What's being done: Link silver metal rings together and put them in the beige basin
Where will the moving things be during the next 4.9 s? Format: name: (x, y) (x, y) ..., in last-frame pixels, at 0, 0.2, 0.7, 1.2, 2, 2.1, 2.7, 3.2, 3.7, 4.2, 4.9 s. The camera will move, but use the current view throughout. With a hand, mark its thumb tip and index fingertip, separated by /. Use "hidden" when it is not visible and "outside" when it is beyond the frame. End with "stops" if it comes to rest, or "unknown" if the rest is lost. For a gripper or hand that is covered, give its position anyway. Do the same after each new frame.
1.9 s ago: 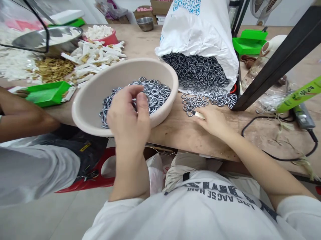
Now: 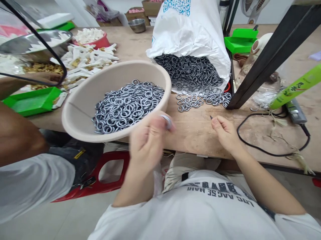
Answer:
small white-handled knife: (212, 119) (211, 121) (216, 120) (216, 121) (220, 132) (221, 132) (211, 133) (211, 124) (204, 121) (212, 123) (206, 132)
bunch of silver rings: hidden hidden hidden hidden (207, 127) (208, 128) (203, 129) (206, 138) (187, 127) (202, 129) (202, 129)
right hand: (212, 119)/(216, 130) (212, 121)/(216, 131) (216, 122)/(217, 130) (216, 123)/(217, 131) (207, 132)/(211, 132) (208, 132)/(212, 130) (207, 135)/(212, 139) (210, 126)/(219, 135) (200, 125)/(201, 121) (201, 123)/(202, 127) (202, 136)/(211, 142)

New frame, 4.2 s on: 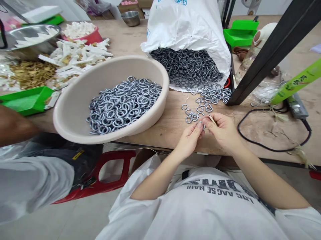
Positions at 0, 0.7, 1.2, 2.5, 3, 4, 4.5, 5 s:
small white-handled knife: (213, 120) (207, 130) (210, 113) (204, 132) (203, 114) (207, 132) (213, 123) (202, 135)
bunch of silver rings: (203, 127) (203, 127) (199, 130) (198, 131) (186, 134) (200, 129) (199, 132) (196, 133)
left hand: (204, 124)/(204, 133) (202, 122)/(198, 137) (200, 127)/(199, 140) (198, 120)/(198, 132) (188, 124)/(190, 134) (198, 120)/(200, 129) (199, 120)/(202, 136) (196, 119)/(196, 135)
right hand: (202, 121)/(202, 124) (203, 134)/(212, 140) (205, 115)/(209, 120) (200, 137)/(211, 141) (197, 116)/(201, 116) (198, 134)/(199, 125) (205, 127)/(204, 126) (198, 138)/(208, 142)

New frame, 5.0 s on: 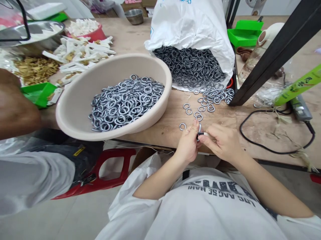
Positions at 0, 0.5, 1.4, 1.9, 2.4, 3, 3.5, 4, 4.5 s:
small white-handled knife: (204, 135) (212, 113) (211, 121) (207, 130) (212, 107) (206, 120) (216, 117) (209, 131) (184, 125)
bunch of silver rings: (199, 132) (191, 133) (200, 138) (201, 135) (196, 139) (198, 130) (203, 134) (202, 136) hidden
left hand: (198, 118)/(198, 134) (192, 123)/(194, 136) (203, 121)/(201, 134) (201, 120)/(200, 135) (202, 129)/(198, 143) (196, 118)/(198, 124) (203, 121)/(205, 134) (206, 126)/(203, 138) (121, 95)/(112, 81)
right hand: (200, 138)/(210, 142) (207, 114)/(209, 115) (200, 125)/(201, 123) (204, 132)/(213, 140) (207, 109)/(211, 116) (199, 117)/(197, 122) (209, 118)/(207, 124) (208, 130)/(215, 138) (182, 129)/(183, 123)

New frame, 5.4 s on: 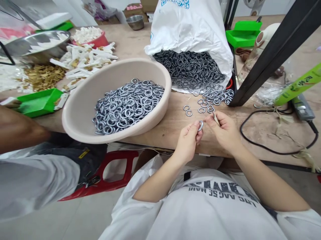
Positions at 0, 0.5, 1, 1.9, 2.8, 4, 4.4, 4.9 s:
small white-handled knife: (216, 119) (204, 131) (191, 111) (213, 122) (199, 105) (212, 129) (206, 134) (213, 113)
handful of silver rings: (200, 126) (200, 126) (121, 127) (203, 130) (191, 130) (200, 129) (201, 130) (204, 139)
left hand: (200, 120)/(199, 134) (201, 120)/(197, 132) (136, 113)/(143, 109) (201, 121)/(202, 134) (188, 123)/(194, 132) (196, 123)/(200, 133) (199, 122)/(200, 134) (201, 128)/(202, 143)
right hand: (206, 120)/(207, 127) (200, 134)/(210, 141) (187, 115)/(192, 111) (205, 123)/(204, 122) (191, 108)/(195, 107) (200, 132)/(201, 124) (203, 138)/(210, 143) (210, 115)/(212, 124)

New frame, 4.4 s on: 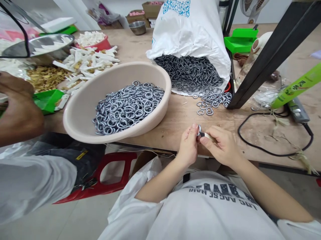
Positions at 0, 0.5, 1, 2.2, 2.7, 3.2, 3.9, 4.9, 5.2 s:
small white-handled knife: (205, 135) (212, 115) (207, 114) (208, 120) (216, 111) (206, 127) (207, 109) (207, 130) (208, 131)
handful of silver rings: (199, 131) (202, 140) (185, 129) (203, 136) (189, 133) (199, 129) (193, 130) (201, 129) (202, 131)
left hand: (197, 123)/(198, 135) (200, 129)/(200, 143) (186, 121)/(190, 127) (202, 124)/(201, 138) (192, 122)/(192, 126) (198, 119)/(199, 132) (194, 119)/(198, 125) (201, 117)/(202, 130) (203, 119)/(203, 132)
right hand: (201, 139)/(208, 144) (208, 116)/(211, 126) (198, 116)/(199, 123) (208, 122)/(212, 132) (207, 114)/(209, 117) (205, 127)/(208, 136) (205, 112)/(208, 111) (205, 133)/(210, 138) (205, 135)/(215, 141)

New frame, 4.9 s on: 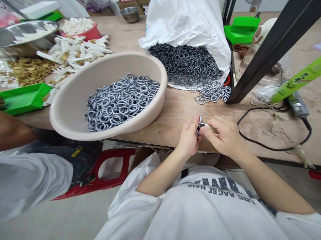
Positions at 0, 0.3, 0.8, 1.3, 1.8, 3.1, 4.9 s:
small white-handled knife: (205, 125) (206, 127) (208, 98) (204, 112) (210, 118) (213, 109) (226, 111)
handful of silver rings: (199, 125) (200, 126) (196, 134) (191, 123) (200, 125) (111, 100) hidden
left hand: (199, 112)/(200, 126) (200, 114)/(200, 127) (199, 123)/(196, 136) (189, 112)/(191, 119) (199, 114)/(201, 123) (122, 87)/(122, 89) (214, 99)/(213, 108)
right hand: (203, 128)/(208, 134) (203, 130)/(213, 137) (204, 100)/(209, 107) (195, 109)/(199, 118) (200, 118)/(201, 114) (213, 110)/(217, 120) (215, 111)/(215, 108)

